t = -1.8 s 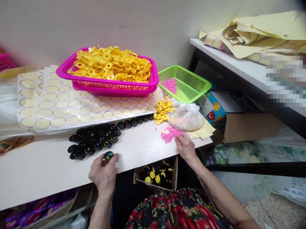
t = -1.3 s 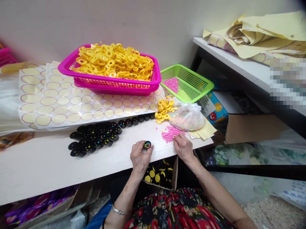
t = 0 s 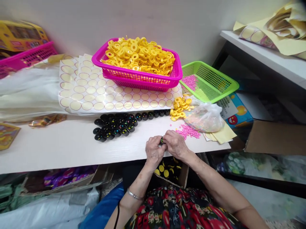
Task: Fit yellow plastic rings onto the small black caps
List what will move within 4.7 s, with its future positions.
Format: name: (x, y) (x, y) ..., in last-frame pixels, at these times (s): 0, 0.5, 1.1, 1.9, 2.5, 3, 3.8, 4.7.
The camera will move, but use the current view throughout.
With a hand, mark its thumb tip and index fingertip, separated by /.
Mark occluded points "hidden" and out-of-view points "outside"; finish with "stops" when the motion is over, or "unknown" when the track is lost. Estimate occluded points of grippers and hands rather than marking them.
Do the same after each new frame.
small black cap: (162, 141) (162, 142) (163, 140) (163, 141) (163, 141) (165, 141) (165, 142) (175, 151)
yellow plastic ring with tab: hidden hidden hidden (163, 136) (163, 140) (166, 139) (165, 142) (175, 150)
tiny pink bead: hidden hidden (163, 140) hidden hidden hidden hidden (175, 149)
left hand: (163, 144)/(164, 140) (164, 143)/(164, 141) (167, 143)/(163, 138) (164, 136)/(163, 135) (157, 137)/(157, 136) (164, 137)/(165, 138) (165, 135)/(164, 138) (179, 154)/(179, 146)
right hand: (165, 139)/(163, 143) (164, 140)/(162, 143) (176, 120)/(173, 122) (165, 141)/(165, 136) (164, 142)/(164, 141) (163, 143)/(162, 140) (165, 136)/(164, 140) (187, 157)/(176, 145)

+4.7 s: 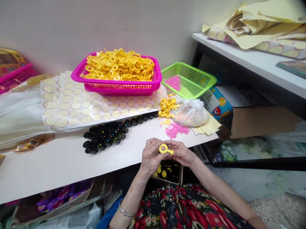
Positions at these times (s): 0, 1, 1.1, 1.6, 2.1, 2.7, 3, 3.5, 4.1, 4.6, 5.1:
small black cap: (164, 150) (170, 158) (171, 156) (171, 154) (172, 157) (169, 155) (166, 152) (164, 158) (165, 161) (166, 163) hidden
yellow plastic ring with tab: (164, 149) (173, 160) (174, 159) (172, 160) (174, 164) (171, 161) (170, 159) (167, 157) (169, 160) (166, 161) hidden
left hand: (168, 153)/(167, 145) (178, 164)/(175, 151) (178, 164)/(173, 146) (174, 161)/(170, 147) (179, 164)/(173, 149) (174, 164)/(172, 153) (173, 163)/(170, 154) (170, 160)/(171, 151) (173, 164)/(174, 161) (121, 142)/(114, 143) (127, 140)/(124, 142)
right hand: (173, 154)/(164, 144) (175, 162)/(167, 150) (176, 164)/(169, 148) (173, 166)/(170, 147) (173, 170)/(171, 151) (170, 166)/(167, 152) (165, 157)/(165, 154) (166, 165)/(164, 154) (166, 165)/(162, 159) (166, 164)/(166, 161) (167, 149)/(167, 152)

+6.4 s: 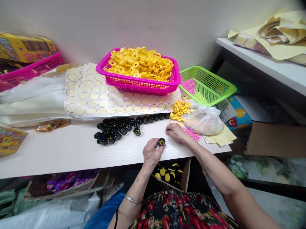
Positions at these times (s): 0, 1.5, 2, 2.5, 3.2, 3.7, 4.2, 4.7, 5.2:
yellow plastic ring with tab: hidden (175, 125) (168, 129) (160, 146) (165, 155) (162, 142) stops
left hand: (163, 146)/(162, 141) (164, 145)/(162, 142) (155, 145)/(155, 140) (156, 145)/(159, 147) (164, 159)/(165, 156) (159, 140)/(159, 141) (161, 140)/(162, 139) (162, 138)/(163, 140) (162, 137)/(161, 140)
right hand: (168, 132)/(166, 134) (176, 127)/(177, 125) (168, 131)/(169, 130) (164, 147)/(161, 151) (166, 159)/(159, 153) (161, 145)/(161, 143) (159, 145)/(159, 144) (162, 137)/(159, 140) (163, 137)/(160, 139)

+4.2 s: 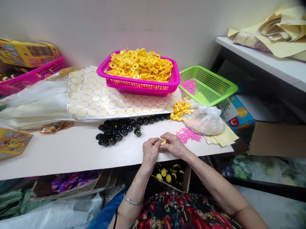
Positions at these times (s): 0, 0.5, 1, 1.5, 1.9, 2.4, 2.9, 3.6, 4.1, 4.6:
small black cap: (163, 142) (163, 144) (162, 143) (175, 155) (196, 172) (216, 191) (233, 208) hidden hidden hidden
yellow plastic ring with tab: (163, 141) (163, 143) (162, 141) (174, 154) (192, 167) (212, 186) (227, 204) (224, 209) (216, 207) (208, 204)
tiny pink bead: (163, 141) (162, 140) (162, 140) (175, 155) (190, 168) (213, 187) (230, 205) hidden hidden hidden
left hand: (161, 141)/(162, 140) (162, 138)/(163, 140) (162, 137)/(162, 140) (177, 158)/(174, 149) (195, 174)/(194, 163) (213, 192)/(212, 177) (233, 217)/(232, 201) (230, 225)/(234, 209) (223, 219)/(225, 211) (221, 228)/(214, 207)
right hand: (160, 145)/(160, 144) (163, 137)/(160, 141) (163, 137)/(161, 139) (179, 153)/(179, 152) (199, 168)/(195, 167) (221, 182)/(212, 179) (234, 208)/(222, 189) (230, 225)/(209, 196) (221, 224)/(208, 201) (210, 215)/(198, 198)

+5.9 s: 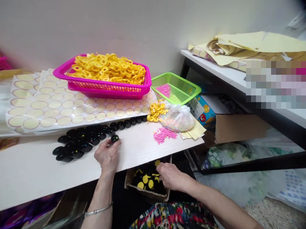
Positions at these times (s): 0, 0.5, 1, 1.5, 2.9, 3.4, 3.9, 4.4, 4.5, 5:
small black cap: hidden (134, 142) (147, 145) stops
yellow plastic ring with tab: hidden hidden hidden hidden hidden hidden (156, 119) (146, 143) (147, 149) (148, 145)
right hand: (161, 175)/(159, 173) (170, 139)/(169, 141) (167, 143)/(166, 146) (165, 143)/(163, 145) (151, 142)/(148, 143) (158, 123)/(156, 123) (157, 120)/(157, 122) (149, 143)/(150, 143) (149, 149)/(148, 146) (147, 150)/(146, 146)

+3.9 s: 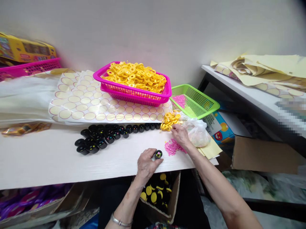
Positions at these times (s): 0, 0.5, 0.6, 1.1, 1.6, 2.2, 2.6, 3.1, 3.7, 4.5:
small black cap: (158, 154) (160, 155) (160, 155) (160, 155) (160, 154) (162, 155) (161, 156) (170, 166) (185, 187) (173, 186)
yellow plastic ring with tab: (171, 128) (161, 153) (161, 158) (161, 154) (160, 152) (161, 156) (161, 155) (168, 163) (185, 184) (175, 185)
tiny pink bead: (159, 154) hidden hidden hidden hidden hidden hidden (168, 162) hidden hidden
left hand: (161, 160)/(159, 153) (159, 153)/(158, 150) (161, 158)/(161, 157) (155, 155)/(154, 155) (159, 150)/(160, 151) (161, 148)/(160, 152) (162, 152)/(162, 151) (173, 171)/(170, 160) (181, 185)/(187, 182) (169, 184)/(172, 177)
right hand: (172, 130)/(172, 132) (165, 153)/(165, 153) (164, 159)/(162, 155) (160, 159)/(159, 155) (158, 156)/(158, 153) (161, 148)/(159, 152) (161, 148)/(159, 152) (183, 165)/(172, 158) (184, 197)/(177, 171) (169, 195)/(164, 178)

